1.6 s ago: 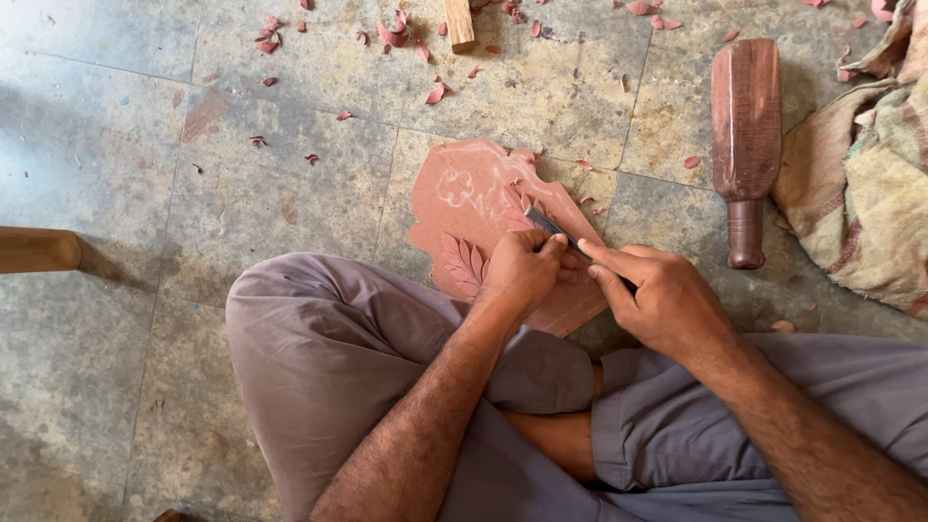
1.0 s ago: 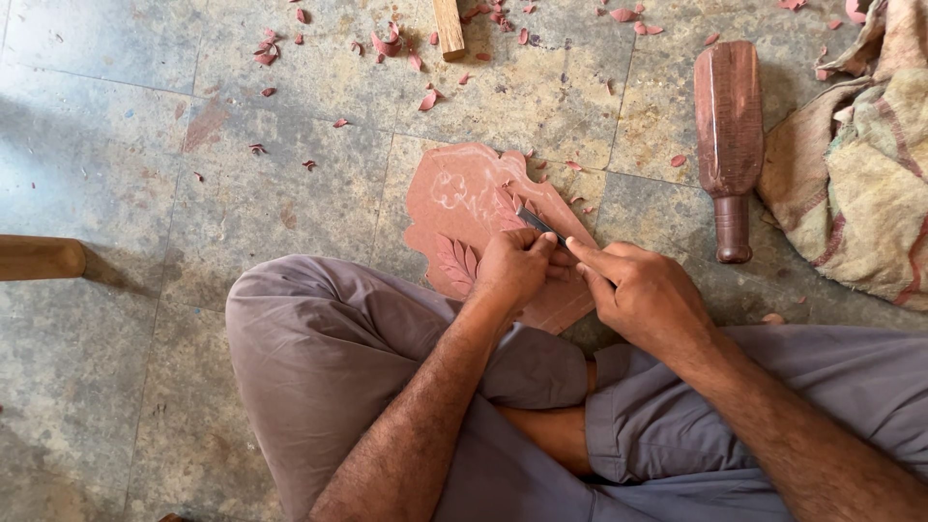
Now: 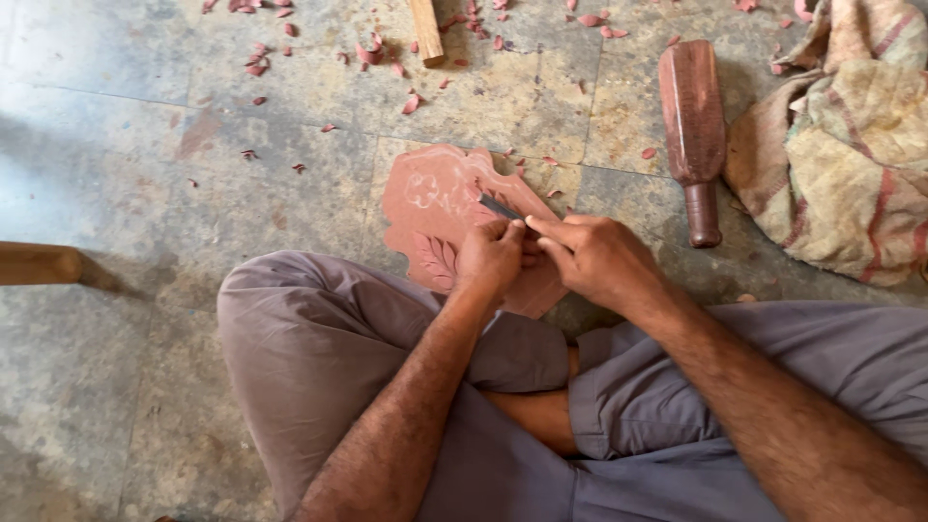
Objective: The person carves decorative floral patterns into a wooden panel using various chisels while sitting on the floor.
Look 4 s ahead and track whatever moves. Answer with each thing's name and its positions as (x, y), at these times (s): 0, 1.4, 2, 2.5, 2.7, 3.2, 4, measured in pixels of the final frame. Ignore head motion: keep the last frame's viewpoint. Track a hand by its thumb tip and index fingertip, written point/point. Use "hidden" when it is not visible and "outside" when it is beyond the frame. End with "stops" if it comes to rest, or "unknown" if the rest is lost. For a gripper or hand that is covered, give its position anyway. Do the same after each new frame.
metal carving chisel: (522, 220) (547, 225) (547, 225) (544, 222) (537, 218) (550, 218) (550, 229)
reddish carved wooden panel: (471, 229) (490, 223) stops
left hand: (521, 218)/(536, 231) (525, 216)/(423, 161) stops
right hand: (544, 244)/(532, 218) (565, 253)/(557, 227) (563, 251)/(558, 229) (558, 249)/(554, 223) (550, 244)/(544, 217) (564, 248)/(563, 222) (566, 256)/(561, 232)

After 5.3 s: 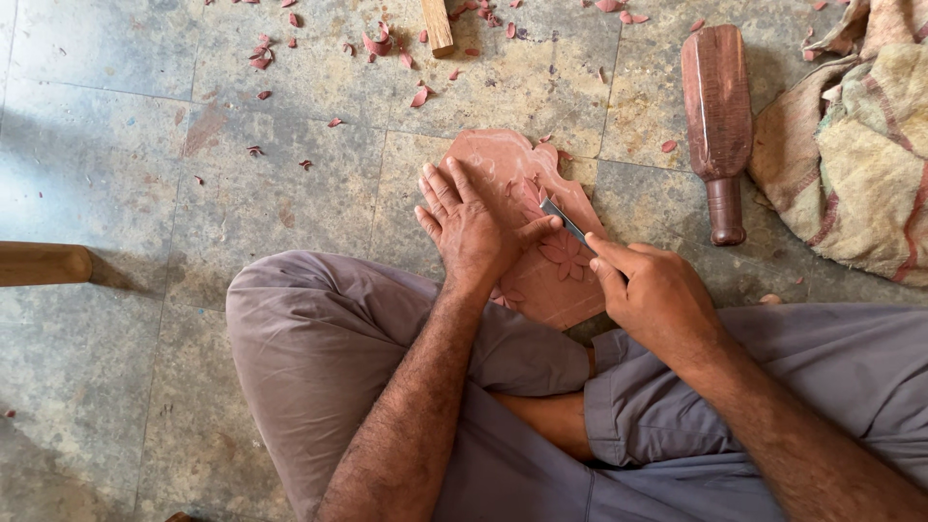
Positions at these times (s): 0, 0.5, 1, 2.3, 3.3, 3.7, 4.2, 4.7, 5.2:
metal carving chisel: (577, 233) (581, 232) (579, 232) (579, 231) (578, 231) (576, 225) (570, 201) (575, 223) (601, 178)
left hand: (558, 224)/(445, 159) (558, 225)/(446, 159) (558, 225)/(446, 159) (555, 222)/(447, 158) (542, 196)/(444, 149) (559, 214)/(450, 147) (539, 202)/(440, 147) (559, 210)/(448, 143) (533, 180)/(452, 137)
right hand: (593, 262)/(589, 236) (598, 264)/(593, 237) (595, 262)/(591, 237) (593, 260)/(590, 233) (590, 257)/(587, 229) (590, 252)/(586, 227) (584, 241)/(583, 218) (586, 246)/(585, 223) (607, 206)/(608, 176)

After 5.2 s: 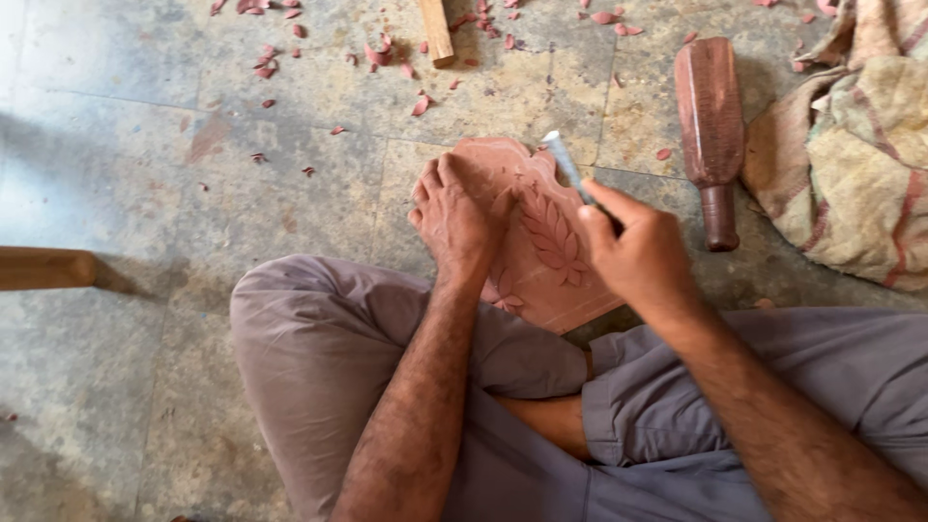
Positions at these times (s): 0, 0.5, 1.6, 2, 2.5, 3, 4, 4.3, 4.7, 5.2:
metal carving chisel: (580, 186) (585, 209) (579, 213) (591, 232) (563, 237) (563, 237) (564, 235) (556, 219) (576, 215) (560, 231)
left hand: (517, 190)/(438, 151) (496, 222)/(503, 200) (556, 255)/(538, 205) (569, 276)/(532, 232) (546, 223)/(555, 238) (551, 226)/(557, 237) (553, 225)/(557, 240) (547, 215)/(556, 231) (543, 243)/(517, 194) (537, 219)/(527, 216)
right hand: (586, 212)/(587, 184) (590, 235)/(594, 202) (588, 242)/(587, 206) (605, 264)/(601, 225) (585, 270)/(576, 242) (583, 268)/(576, 242) (586, 265)/(578, 239) (573, 246)/(569, 220) (588, 238)/(587, 213) (584, 261)/(575, 234)

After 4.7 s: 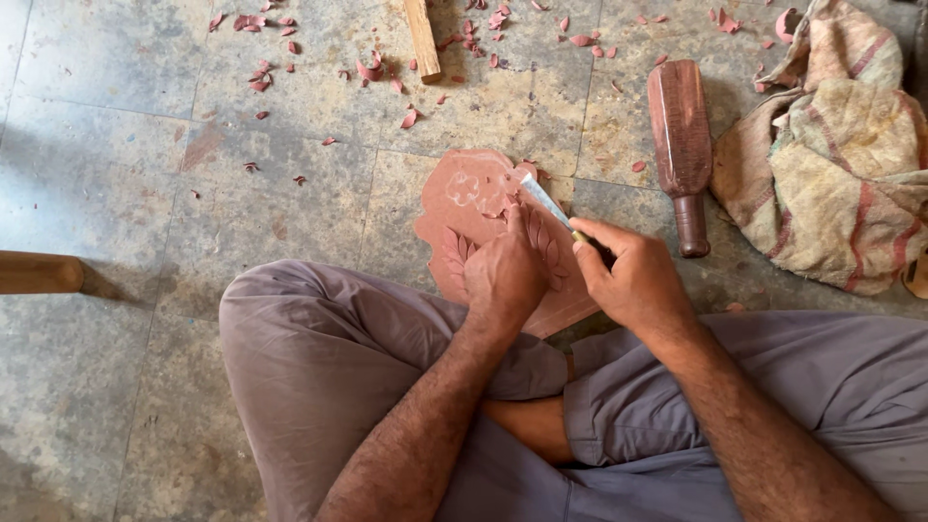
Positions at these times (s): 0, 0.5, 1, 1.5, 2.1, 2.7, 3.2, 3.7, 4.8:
metal carving chisel: (566, 222) (550, 238) (550, 240) (552, 243) (539, 223) (544, 238) (542, 235) (539, 230) (540, 224)
left hand: (533, 250)/(509, 201) (528, 226)/(518, 223) (544, 237)/(547, 249) (545, 242)/(547, 253) (530, 226)/(538, 239) (537, 237)/(540, 251) (535, 235)/(536, 251) (532, 231)/(536, 244) (531, 227)/(535, 240)
right hand: (578, 245)/(576, 221) (573, 268)/(564, 241) (571, 269)/(564, 243) (573, 273)/(567, 248) (557, 250)/(551, 226) (564, 265)/(558, 243) (562, 265)/(556, 241) (558, 256)/(553, 235) (559, 249)/(553, 226)

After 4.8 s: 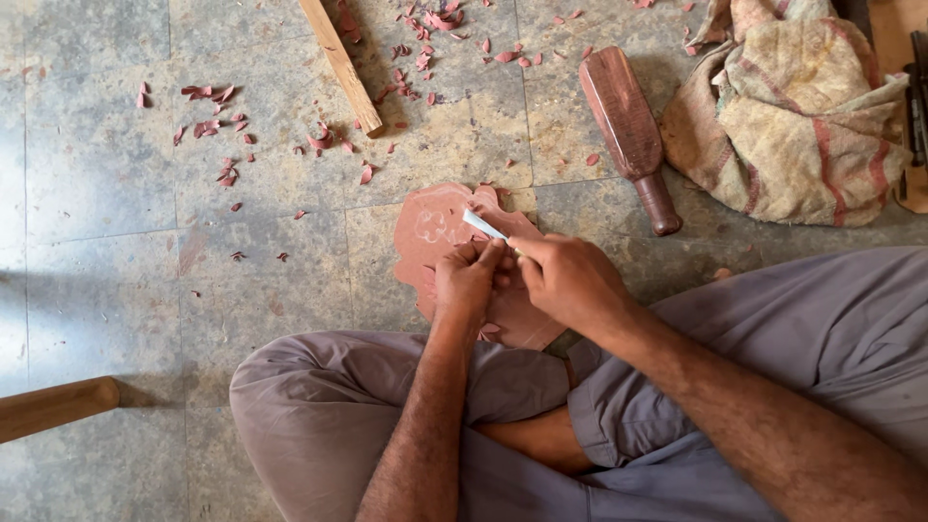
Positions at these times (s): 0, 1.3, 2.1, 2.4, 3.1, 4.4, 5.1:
metal carving chisel: (506, 239) (515, 249) (516, 249) (511, 243) (515, 247) (531, 232) (516, 249)
right hand: (525, 262)/(516, 239) (540, 274)/(528, 250) (540, 275)/(529, 254) (533, 267)/(523, 246) (538, 271)/(527, 248) (542, 253)/(538, 228) (540, 271)/(528, 249)

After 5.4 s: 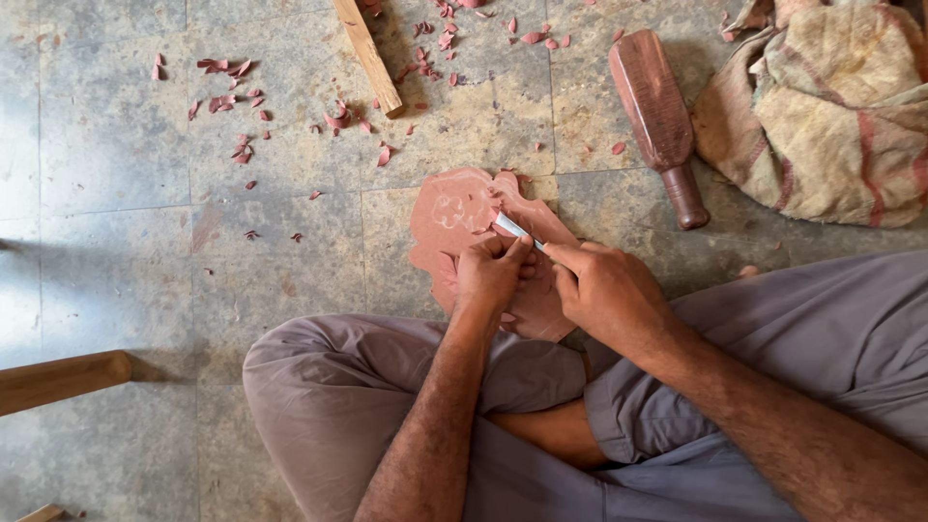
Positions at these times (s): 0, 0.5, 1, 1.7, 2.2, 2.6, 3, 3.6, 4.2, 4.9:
metal carving chisel: (535, 242) (537, 243) (531, 238) (536, 240) (536, 240) (559, 225) (542, 246) (538, 243) (539, 243) (541, 252)
left hand: (527, 238)/(531, 249) (529, 238)/(533, 251) (525, 233)/(528, 248) (532, 238)/(535, 252) (526, 235)/(531, 248) (515, 245)/(500, 221) (523, 236)/(531, 249) (523, 238)/(530, 248) (532, 238)/(537, 250) (513, 234)/(513, 246)
right hand: (561, 271)/(551, 247) (562, 269)/(550, 245) (555, 263)/(541, 238) (562, 265)/(551, 240) (558, 260)/(548, 242) (567, 240)/(560, 215) (563, 268)/(554, 246) (563, 267)/(554, 246) (563, 264)/(551, 242) (554, 274)/(547, 249)

